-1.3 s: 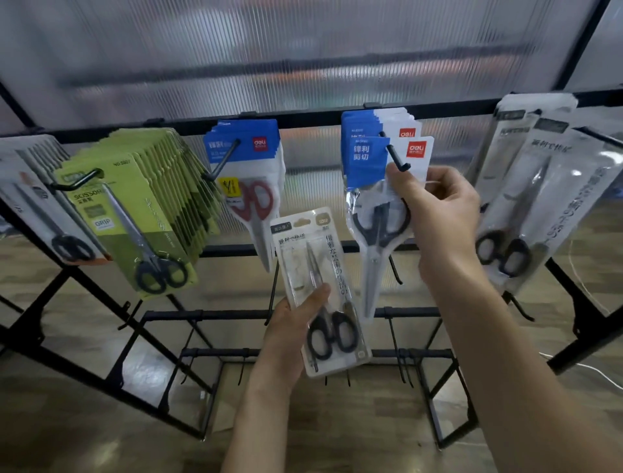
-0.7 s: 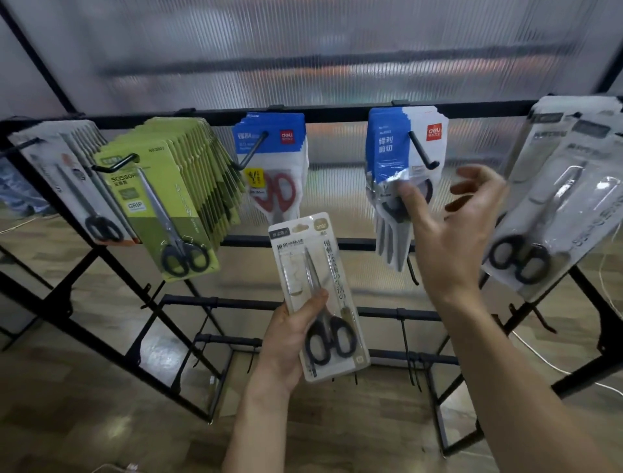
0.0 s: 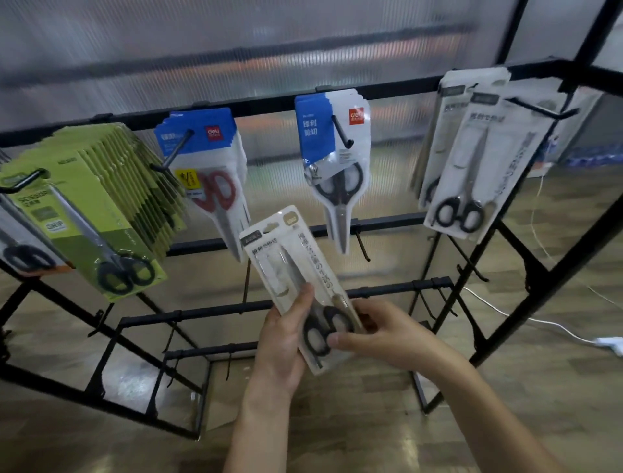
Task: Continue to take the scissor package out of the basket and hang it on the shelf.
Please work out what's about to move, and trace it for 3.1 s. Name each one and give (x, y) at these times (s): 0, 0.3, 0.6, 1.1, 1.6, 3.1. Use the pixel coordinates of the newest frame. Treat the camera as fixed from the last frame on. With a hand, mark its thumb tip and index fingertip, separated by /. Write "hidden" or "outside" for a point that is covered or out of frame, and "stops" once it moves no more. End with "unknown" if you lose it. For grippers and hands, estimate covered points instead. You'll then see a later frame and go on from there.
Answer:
white blister pack of black-handled scissors: (302, 289) (355, 305) (414, 339) (504, 294) (549, 204) (477, 154)
left hand: (310, 288)/(318, 276) (362, 307)/(375, 299) (422, 350)/(427, 342) (405, 318)/(413, 308) (437, 272)/(440, 266) (422, 245)/(422, 240)
right hand: (329, 339)/(329, 321) (379, 305)/(378, 299) (435, 314)/(429, 303) (544, 265)/(522, 264) (593, 151)/(559, 180) (497, 120)/(510, 137)

